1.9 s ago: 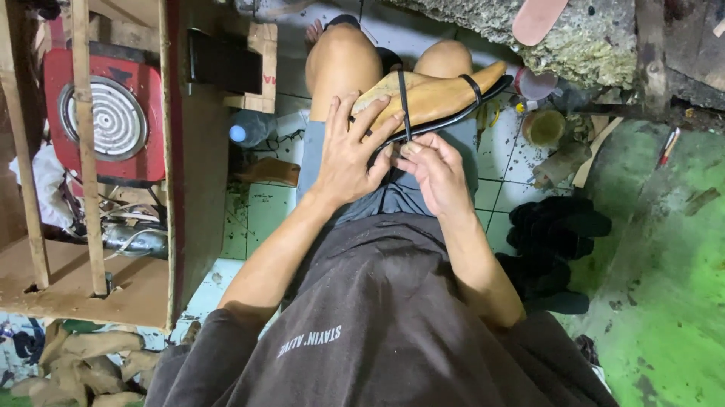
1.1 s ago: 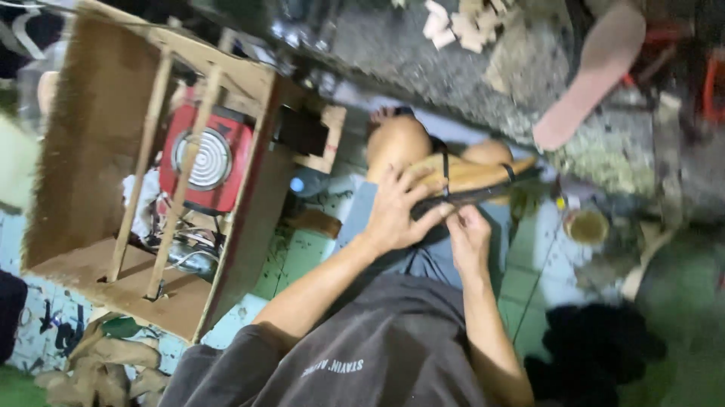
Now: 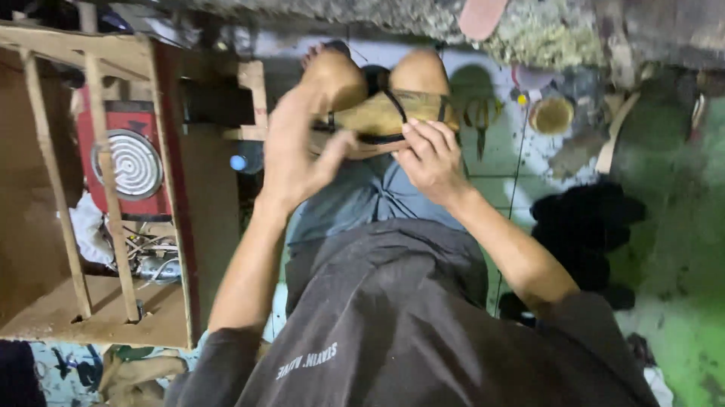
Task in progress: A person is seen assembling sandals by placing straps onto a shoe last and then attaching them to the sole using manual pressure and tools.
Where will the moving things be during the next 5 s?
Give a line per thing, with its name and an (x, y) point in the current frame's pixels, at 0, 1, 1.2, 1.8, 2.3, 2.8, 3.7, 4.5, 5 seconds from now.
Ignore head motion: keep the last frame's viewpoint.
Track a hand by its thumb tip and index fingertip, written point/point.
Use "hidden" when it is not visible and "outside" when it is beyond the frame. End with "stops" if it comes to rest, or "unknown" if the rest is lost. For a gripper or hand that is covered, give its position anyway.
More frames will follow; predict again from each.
wooden shoe last with sandal: (379, 122) (399, 128) (396, 126) (394, 126) (386, 112) (365, 117) (355, 125) (362, 148) (345, 192)
cobbler's hammer: (617, 40) hidden hidden hidden hidden (504, 93) (412, 169) outside (624, 2)
left hand: (342, 132)/(319, 83) (400, 154)/(399, 102) (401, 151)/(408, 107) (419, 157)/(401, 108) (401, 101)/(392, 73) (383, 148)/(377, 90) (373, 154)/(362, 92) (373, 155)/(365, 110) (298, 199)/(278, 178)
right hand: (392, 148)/(407, 149) (420, 164)/(416, 172) (415, 166)/(411, 170) (418, 157)/(413, 154) (574, 23)/(590, 18) (485, 126)/(500, 118) (401, 180)/(423, 171) (606, 28)/(638, 20) (388, 190)/(379, 186)

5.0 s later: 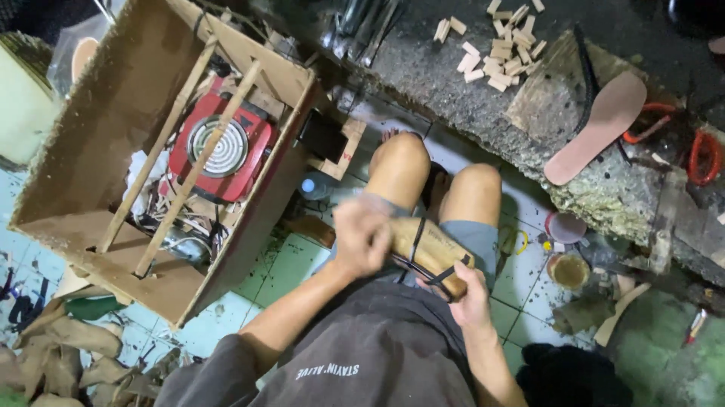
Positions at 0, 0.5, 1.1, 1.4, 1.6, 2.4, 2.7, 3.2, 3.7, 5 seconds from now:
wooden shoe last with sandal: (417, 246) (430, 224) (436, 239) (460, 279) (461, 279) (465, 282) (465, 282) (465, 282) (465, 282) (480, 283)
braided black strap: (587, 77) hidden hidden hidden hidden hidden (571, 75) (525, 124) (476, 177) (494, 268)
pink insole: (597, 128) (597, 128) (597, 128) (597, 128) (597, 128) (578, 136) (583, 131) (567, 122) (540, 181) (540, 181)
left hand: (389, 233)/(383, 210) (386, 153)/(434, 136) (437, 213)/(460, 221) (458, 254)/(475, 272) (465, 251)/(476, 272) (479, 193)/(478, 189) (582, 91)/(561, 75) (514, 84)/(513, 79) (480, 173)/(491, 176) (476, 234)/(469, 239)
right hand: (453, 261)/(442, 255) (428, 298)/(471, 252) (465, 283)/(477, 256) (464, 292)/(466, 279) (478, 269)/(475, 268) (593, 84)/(596, 90) (552, 128)/(558, 108) (539, 128)/(585, 114) (602, 126)/(608, 126) (513, 289)/(520, 297)

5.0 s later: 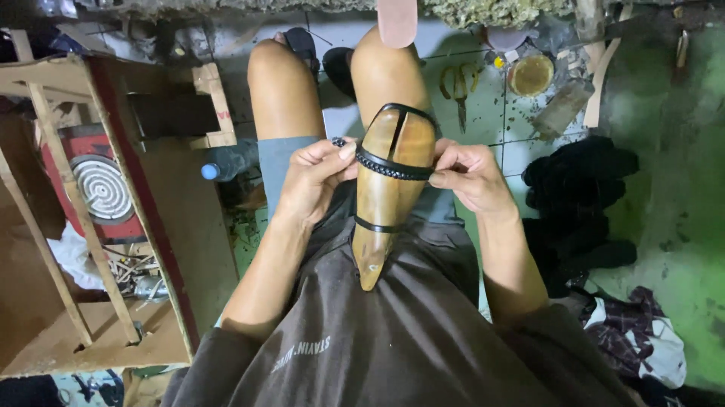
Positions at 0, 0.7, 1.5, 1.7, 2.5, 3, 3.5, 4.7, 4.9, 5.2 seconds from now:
wooden shoe last with sandal: (389, 192) (392, 212) (365, 227) (357, 232) (337, 216) (337, 177) (340, 126) (343, 121) stops
braided black strap: (392, 168) (397, 177) (362, 222) (357, 234) (350, 207) (353, 154) (368, 123) (369, 121) (371, 121) (364, 108)
left hand: (355, 143)/(353, 151) (361, 160)/(366, 163) (336, 191)/(341, 187) (318, 196)/(328, 195) (322, 176)/(320, 155) (326, 135)/(317, 94) (354, 146)/(364, 116) (355, 145)/(362, 118) (362, 148)/(363, 114) (372, 130)/(348, 101)
right hand: (425, 177)/(437, 180) (431, 189)/(432, 179) (403, 215)/(406, 199) (388, 224)/(398, 212) (401, 218)/(404, 223) (378, 176)/(377, 181) (370, 148)/(366, 153) (369, 159)/(374, 166) (373, 156)/(374, 160) (375, 142)/(389, 155)

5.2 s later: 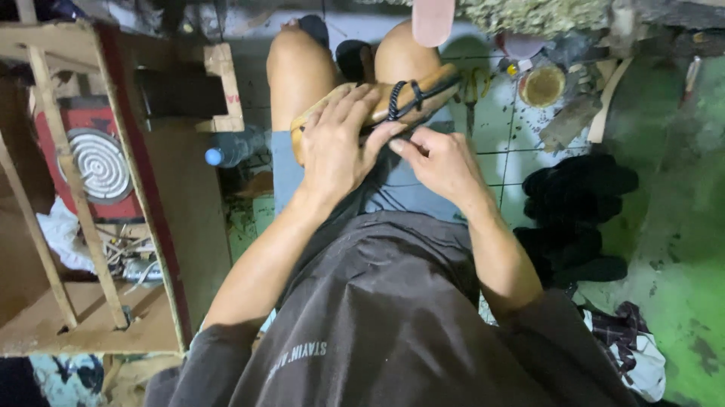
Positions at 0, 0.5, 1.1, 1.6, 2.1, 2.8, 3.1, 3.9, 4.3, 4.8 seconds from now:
wooden shoe last with sandal: (376, 111) (387, 106) (389, 92) (412, 155) (378, 137) (372, 141) (373, 146) (368, 149) (305, 178) (292, 177)
cobbler's hammer: (623, 25) (562, 100) (516, 156) (499, 145) (439, 111) (382, 187) (420, 135) outside outside outside
braided black strap: (394, 102) (392, 87) (399, 73) hidden hidden hidden hidden (384, 117) (267, 155) (283, 145)
left hand: (401, 126)/(379, 93) (385, 146)/(364, 84) (390, 146)/(367, 86) (426, 132)/(397, 91) (363, 77)/(348, 54) (368, 71)/(365, 50) (362, 70)/(371, 51) (399, 132)/(354, 62) (258, 177)/(240, 127) (200, 142)/(284, 87)

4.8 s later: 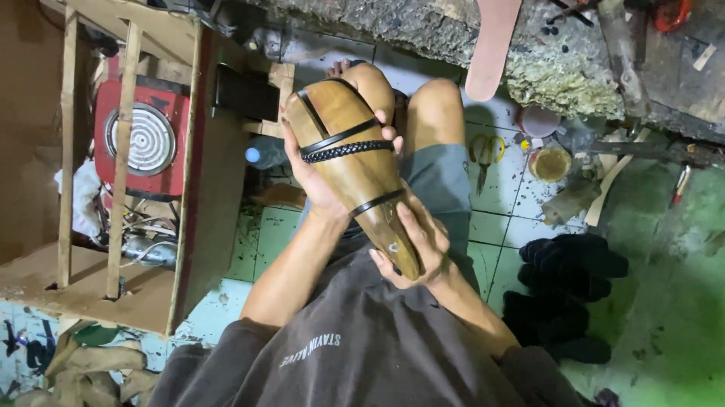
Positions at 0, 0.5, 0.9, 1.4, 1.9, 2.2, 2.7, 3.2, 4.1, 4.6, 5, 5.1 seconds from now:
wooden shoe last with sandal: (353, 175) (420, 210) (437, 219) (440, 220) stops
cobbler's hammer: (620, 54) (620, 54) (645, 29) (706, 41) (706, 41) (706, 41) (706, 41) (706, 41) (706, 41) (706, 41) hidden hidden
braided black strap: (349, 149) (425, 180) (447, 187) (451, 188) (458, 186) stops
plain thin black strap: hidden outside outside outside outside (651, 7) (677, 28) (530, 109) (494, 175) (547, 198) (440, 174) (443, 176)
pink insole: (493, 43) (493, 43) (493, 43) (493, 43) (517, 9) (515, 16) outside (521, 55) stops
left hand: (288, 130)/(369, 102) (402, 165)/(444, 185) (439, 189)/(444, 202) (443, 192)/(448, 194) (492, 67)/(459, 53) (478, 56)/(471, 51) (520, 5)/outside (495, 126)/(510, 107) (417, 162)/(415, 158) (486, 217)/(483, 210) (426, 188)/(424, 190) (427, 185)/(423, 188)
right hand: (375, 255)/(401, 206) (491, 158)/(490, 155) (638, 47)/(655, 43) outside outside (624, 17)/(611, 10) (614, 115)/(601, 120) (508, 181)/(495, 180) (538, 218)/(541, 211) (509, 206)/(539, 156) (476, 216)/(470, 222) (478, 216)/(471, 222)

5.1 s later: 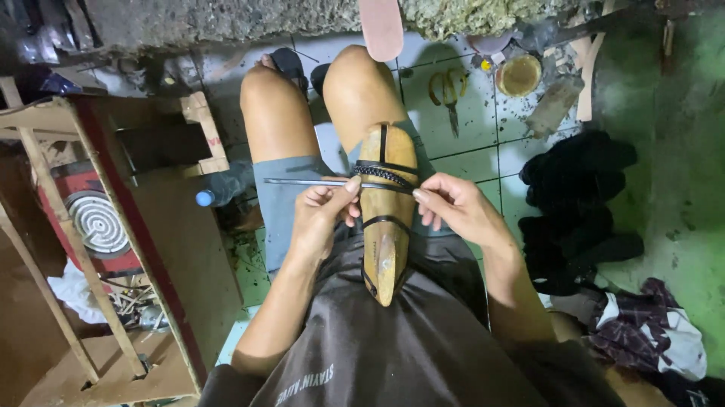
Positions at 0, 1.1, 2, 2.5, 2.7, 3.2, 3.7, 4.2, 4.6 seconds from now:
wooden shoe last with sandal: (386, 211) (324, 270) (309, 322) (305, 300) (309, 299) (324, 286) (321, 289) (279, 245) (208, 197)
braided black strap: (384, 174) (319, 255) (296, 311) (295, 293) (305, 292) (321, 278) (320, 294) (270, 239) (227, 212)
plain thin black strap: (344, 184) (313, 258) (293, 311) (292, 295) (302, 295) (309, 279) (297, 287) (254, 259) (236, 232)
left hand: (355, 182)/(356, 184) (283, 246)/(277, 244) (279, 283)/(283, 259) (292, 271)/(295, 252) (296, 264)/(297, 246) (296, 279)/(290, 264) (282, 297)/(268, 288) (256, 269)/(236, 273) (245, 212)/(190, 211)
right hand: (420, 193)/(418, 200) (368, 250)/(374, 248) (336, 298)/(333, 293) (337, 275)/(335, 277) (345, 277)/(342, 279) (363, 270)/(349, 261) (366, 260)/(354, 253) (296, 191)/(304, 177) (226, 205)/(234, 149)

